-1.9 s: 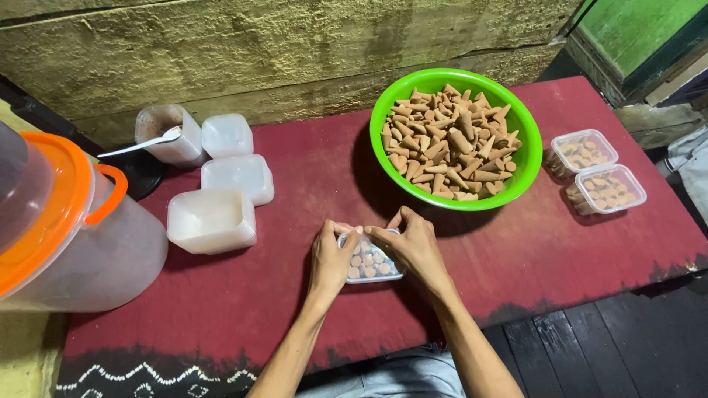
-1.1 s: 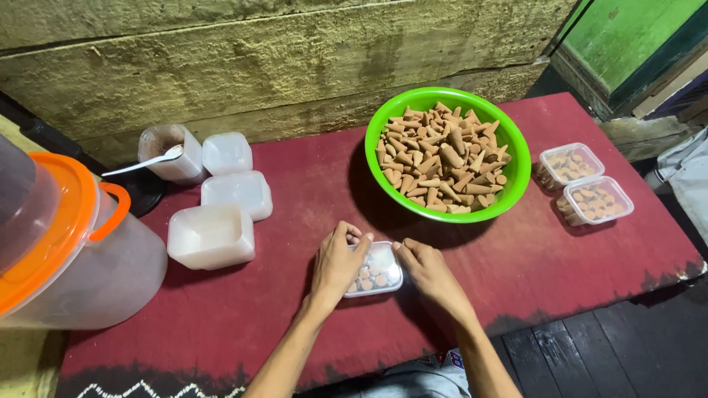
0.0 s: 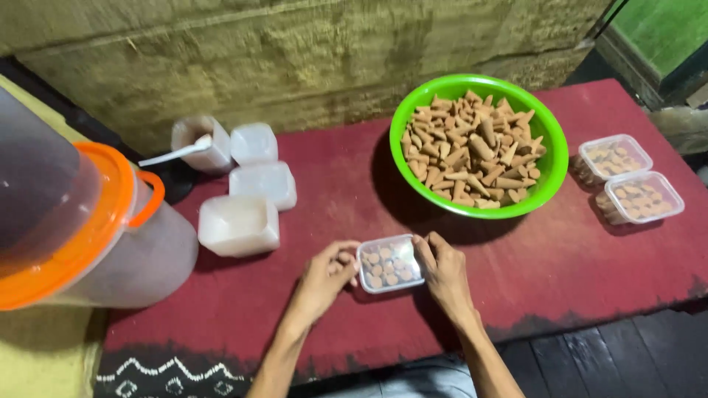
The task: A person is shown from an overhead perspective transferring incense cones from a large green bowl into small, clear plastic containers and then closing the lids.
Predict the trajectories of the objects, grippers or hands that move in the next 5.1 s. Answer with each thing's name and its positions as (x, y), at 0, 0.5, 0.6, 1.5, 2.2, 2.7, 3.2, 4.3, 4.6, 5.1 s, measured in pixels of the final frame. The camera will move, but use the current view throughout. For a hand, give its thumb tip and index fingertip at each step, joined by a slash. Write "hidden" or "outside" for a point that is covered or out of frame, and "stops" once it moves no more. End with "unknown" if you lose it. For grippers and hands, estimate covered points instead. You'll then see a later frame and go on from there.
clear lidded plastic container filled with incense cones: (389, 264) (395, 268) (395, 270) (397, 269) (397, 268) (403, 271) (406, 275) (526, 250) (569, 242) (655, 166)
left hand: (357, 267)/(360, 246) (364, 274)/(361, 239) (366, 279)/(363, 240) (398, 293)/(365, 237) (367, 260)/(371, 243) (393, 238)/(381, 253) (383, 244)/(380, 247) (509, 259)/(498, 251) (550, 248)/(540, 247) (615, 187)/(621, 181)
right hand: (417, 239)/(423, 261) (423, 260)/(410, 238) (425, 270)/(414, 237) (410, 302)/(413, 236) (429, 279)/(420, 242) (411, 238)/(424, 251) (435, 245)/(437, 251) (556, 261)/(559, 252) (598, 253)/(605, 241) (705, 167)/(702, 157)

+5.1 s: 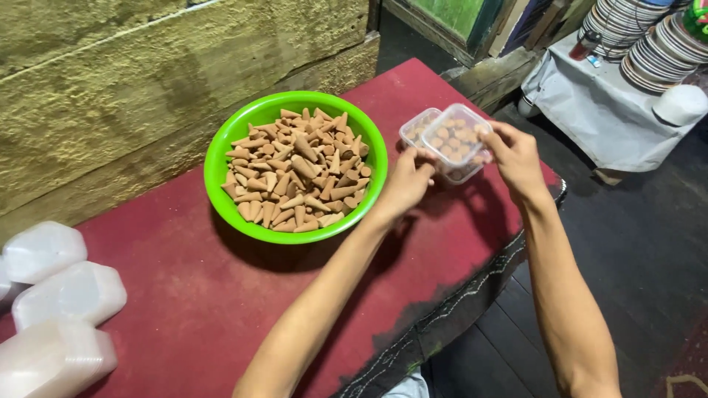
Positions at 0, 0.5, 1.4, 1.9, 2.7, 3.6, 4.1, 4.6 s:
clear lidded plastic container filled with incense cones: (456, 136) (435, 115) (435, 118) stops
clear open plastic container: (33, 363) (33, 363) (33, 363) (33, 363) (33, 363) (33, 363) (51, 354) (48, 352)
left hand: (431, 167)/(435, 158) (434, 140)/(433, 138) (432, 143)/(419, 131) (436, 139)/(414, 125) (262, 272)/(272, 233) outside outside outside
right hand: (481, 130)/(478, 122) (455, 108)/(457, 102) (458, 115)/(457, 111) (462, 110)/(462, 106) (420, 134)/(416, 126) (103, 346)/(113, 341) (55, 355)/(82, 350) (58, 351)/(86, 347)

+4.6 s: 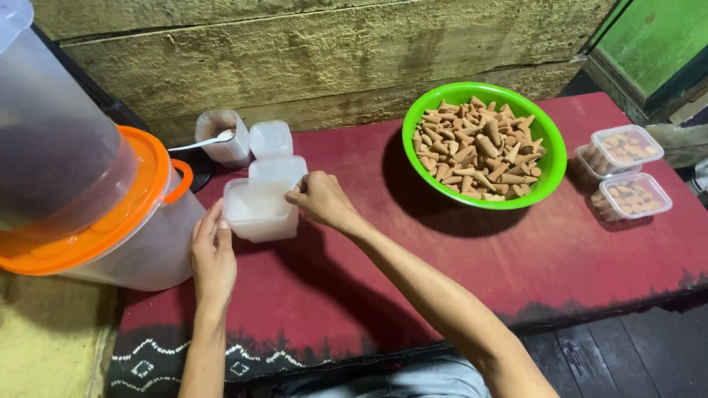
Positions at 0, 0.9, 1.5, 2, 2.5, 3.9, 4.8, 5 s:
clear open plastic container: (259, 203) (382, 239) (389, 253) (391, 256) (393, 263) stops
left hand: (219, 225)/(219, 202) (353, 252)/(351, 229) (362, 235)/(371, 229) (364, 234)/(371, 234) (367, 239)/(371, 243) (362, 236)/(371, 234) (385, 185)/(391, 182) (420, 161)/(423, 154)
right hand: (289, 198)/(299, 205) (408, 235)/(415, 237) (414, 234)/(423, 246) (411, 232)/(411, 230) (412, 231)/(413, 238) (414, 230)/(411, 234) (486, 176)/(490, 166) (476, 181)/(479, 168)

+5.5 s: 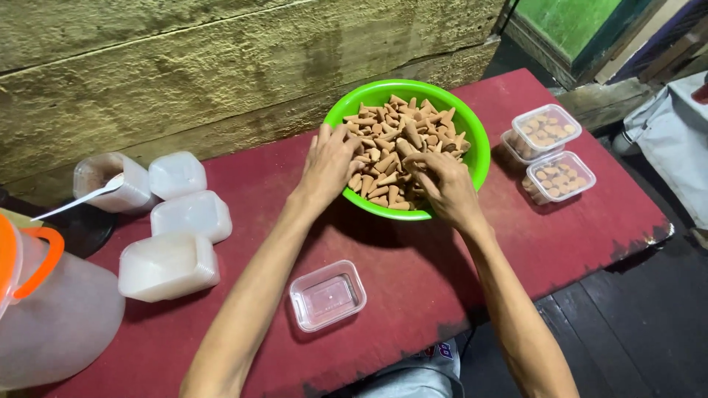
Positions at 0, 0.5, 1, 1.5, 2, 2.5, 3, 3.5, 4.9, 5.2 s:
brown incense cone: hidden hidden hidden hidden (363, 175) (356, 193) (307, 294) hidden hidden hidden
brown incense cone: hidden hidden hidden hidden hidden (411, 181) (335, 290) hidden hidden hidden
left hand: (358, 165)/(358, 154) (354, 174)/(356, 165) (363, 174)/(364, 156) (366, 180)/(363, 167) (362, 181)/(362, 169) (361, 201)/(361, 186) (306, 303)/(306, 293) (307, 297)/(301, 294) (305, 289)/(300, 286) (305, 289)/(299, 286)
right hand: (413, 173)/(405, 158) (402, 190)/(401, 172) (412, 174)/(405, 160) (398, 188)/(396, 177) (401, 185)/(405, 178) (414, 176)/(421, 163) (339, 298)/(337, 291) (327, 287)/(332, 288) (320, 287)/(326, 285) (322, 286)/(326, 285)

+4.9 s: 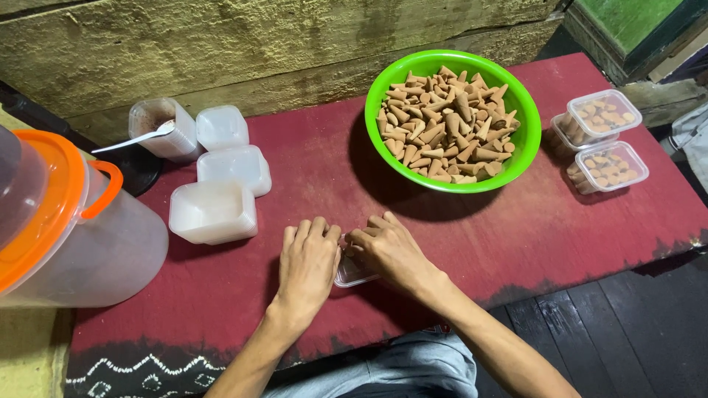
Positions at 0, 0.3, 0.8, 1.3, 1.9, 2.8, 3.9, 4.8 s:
left hand: (339, 248)/(334, 244) (338, 248)/(333, 244) (339, 249)/(333, 244) (328, 226)/(323, 218) (374, 132)/(382, 131) (395, 142)/(384, 137) (362, 252)/(366, 244) (355, 249)/(359, 248)
right hand: (353, 248)/(359, 247) (354, 247)/(359, 246) (358, 248)/(363, 243) (410, 208)/(406, 201) (419, 164)/(412, 139) (412, 157)/(417, 153) (394, 247)/(391, 239) (381, 245)/(384, 246)

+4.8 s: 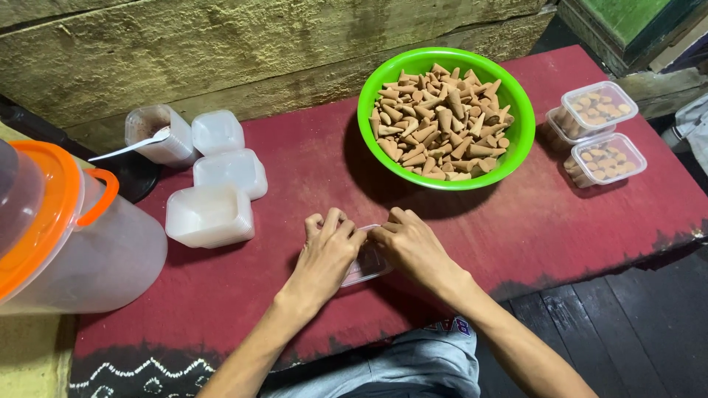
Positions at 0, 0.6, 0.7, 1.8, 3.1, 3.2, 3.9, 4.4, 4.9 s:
brown incense cone: hidden hidden hidden hidden hidden hidden (418, 141) (398, 134) (382, 134)
left hand: (352, 248)/(357, 246) (352, 249)/(355, 244) (354, 250)/(355, 244) (335, 244)/(336, 231) (414, 148)/(414, 141) (421, 135)/(416, 127) (420, 144)/(421, 135) (401, 141)/(400, 130) (385, 140)/(383, 130)
right hand: (378, 243)/(381, 244) (374, 240)/(379, 244) (374, 240)/(379, 244) (390, 226)/(393, 221) (461, 127)/(467, 123) (460, 127)/(467, 113) (450, 135)/(457, 123) (438, 135)/(442, 121) (410, 148)/(408, 131)

